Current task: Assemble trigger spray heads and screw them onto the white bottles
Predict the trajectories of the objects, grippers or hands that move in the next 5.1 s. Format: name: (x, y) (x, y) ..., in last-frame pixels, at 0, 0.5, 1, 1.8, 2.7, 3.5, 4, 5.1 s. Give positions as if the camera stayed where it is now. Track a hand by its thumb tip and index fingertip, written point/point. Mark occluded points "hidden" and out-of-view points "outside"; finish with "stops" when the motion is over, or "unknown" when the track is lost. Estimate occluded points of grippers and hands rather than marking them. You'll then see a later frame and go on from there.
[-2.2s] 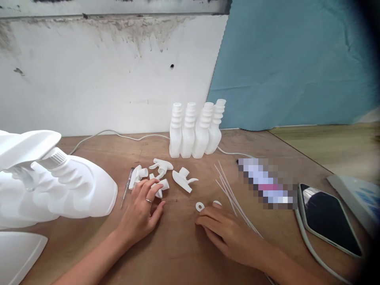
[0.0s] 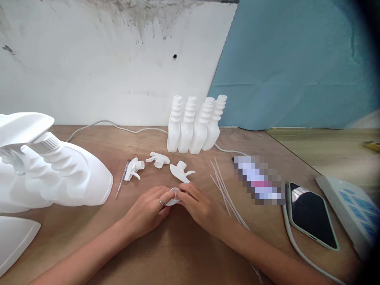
white trigger spray head: (173, 198) (173, 197) (178, 194) (178, 197) (175, 200) (175, 200) (174, 200) (245, 161)
thin translucent dip tube: hidden hidden hidden (230, 193) (189, 148) (187, 151) (174, 152) (189, 154)
left hand: (213, 202)/(225, 196) (213, 199)/(222, 191) (212, 199)/(221, 186) (213, 202)/(222, 188) (217, 207)/(224, 192) (216, 205)/(225, 186) (216, 205)/(224, 187) (221, 138)/(216, 126)
right hand: (228, 197)/(221, 197) (227, 196)/(216, 194) (261, 182)/(261, 180) (270, 174)/(264, 173) (228, 176)/(229, 190) (223, 189)/(227, 197) (222, 191)/(226, 199) (297, 162)/(297, 156)

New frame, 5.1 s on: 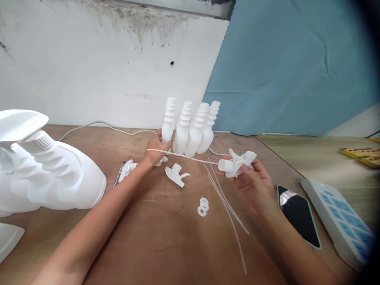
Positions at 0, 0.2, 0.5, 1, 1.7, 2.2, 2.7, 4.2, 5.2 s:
white trigger spray head: (239, 163) (260, 155) (277, 144) (316, 119) (204, 128) (170, 131) (168, 134) (171, 140) (198, 139)
white plastic bottle: (168, 124) (163, 124) (155, 141) (162, 145) (179, 176) (167, 179) (167, 179) (167, 179) (184, 185)
thin translucent dip tube: (184, 156) (197, 152) (211, 146) (236, 134) hidden hidden hidden hidden hidden
left hand: (216, 141)/(211, 129) (201, 145)/(200, 131) (182, 155)/(190, 145) (190, 158)/(197, 145) (214, 189)/(225, 171) (215, 129)/(222, 126) (211, 130)/(221, 126) (216, 137)/(221, 134) (218, 189)/(215, 166)
right hand: (287, 165)/(287, 159) (309, 155)/(314, 147) unknown

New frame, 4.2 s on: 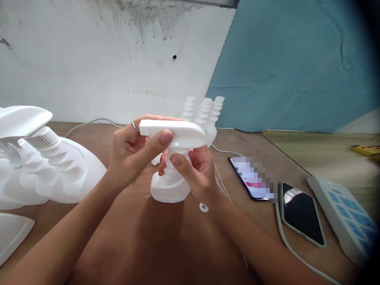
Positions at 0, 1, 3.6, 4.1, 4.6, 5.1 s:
white trigger spray head: (173, 135) (200, 134) hidden hidden hidden hidden
white trigger spray head: (130, 169) (130, 169) (130, 169) (138, 169) (177, 196) (180, 200)
white plastic bottle: (171, 180) (186, 180) (24, 242) stops
white ring gasket: (206, 203) (206, 203) (206, 202) (209, 197) (188, 193) (179, 196)
left hand: (219, 132)/(223, 129) (220, 184)/(218, 162) (169, 205)/(163, 187) (186, 172)/(192, 164) (218, 200)/(222, 186) (219, 211)/(229, 198)
right hand: (216, 156)/(220, 143) (224, 158)/(223, 147) (259, 206)/(252, 204) (258, 197)/(260, 200) (244, 195)/(234, 192) (234, 208)/(224, 196)

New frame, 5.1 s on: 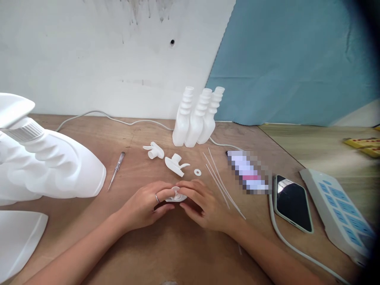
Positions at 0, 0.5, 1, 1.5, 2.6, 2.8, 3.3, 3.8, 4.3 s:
white trigger spray head: (176, 196) (173, 197) (174, 199) (172, 193) (171, 190) (170, 191) (171, 190) (169, 193) (167, 190)
thin translucent dip tube: (218, 179) (218, 179) (218, 179) (219, 180) (228, 147) (215, 141) (202, 140) (205, 152) (192, 151)
left hand: (217, 204)/(226, 192) (218, 201)/(225, 193) (218, 203)/(223, 195) (216, 197)/(218, 185) (213, 194)/(217, 181) (213, 194)/(218, 181) (212, 194)/(218, 180) (213, 195)/(217, 185) (212, 195)/(217, 183)
right hand: (231, 201)/(221, 190) (225, 201)/(217, 194) (229, 203)/(221, 194) (260, 169)/(261, 160) (255, 162)/(248, 167) (237, 167)/(232, 174) (225, 175)/(223, 180) (218, 181)/(222, 189) (218, 182)/(220, 188)

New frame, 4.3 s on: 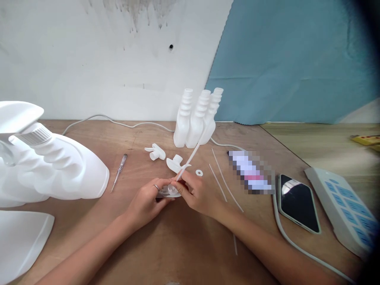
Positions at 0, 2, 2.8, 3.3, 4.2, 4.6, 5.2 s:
white trigger spray head: (170, 191) (358, 155) (203, 113) (192, 134) (191, 136) stops
white plastic bottle: (183, 120) (175, 131) (187, 169) (182, 177) stops
thin translucent dip tube: (194, 153) (255, 138) hidden hidden hidden hidden hidden
left hand: (214, 196)/(219, 184) (196, 141)/(212, 126) (224, 181)/(235, 171) (223, 132)/(231, 123) (224, 134)/(232, 125) (226, 133)/(233, 126) (226, 134)/(235, 128)
right hand: (220, 183)/(222, 188) outside (248, 129)/(236, 135) (243, 153)/(226, 149) (244, 159)/(232, 128) (229, 165)/(228, 147) (236, 161)/(226, 150)

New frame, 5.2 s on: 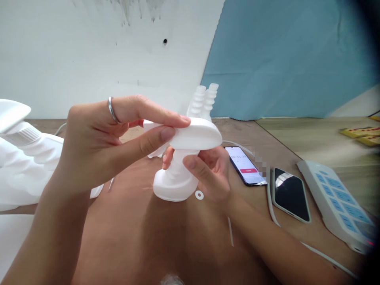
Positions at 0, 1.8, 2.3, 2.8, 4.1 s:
white trigger spray head: (147, 156) (147, 156) (147, 156) (147, 156) (169, 207)
white plastic bottle: (176, 177) hidden outside stops
white ring gasket: (199, 195) (199, 195) (199, 195) (198, 205) (172, 203)
right hand: (230, 157)/(221, 147) (220, 196)/(209, 165) (256, 184)/(247, 179) (250, 197)/(240, 191) (230, 195)/(219, 194)

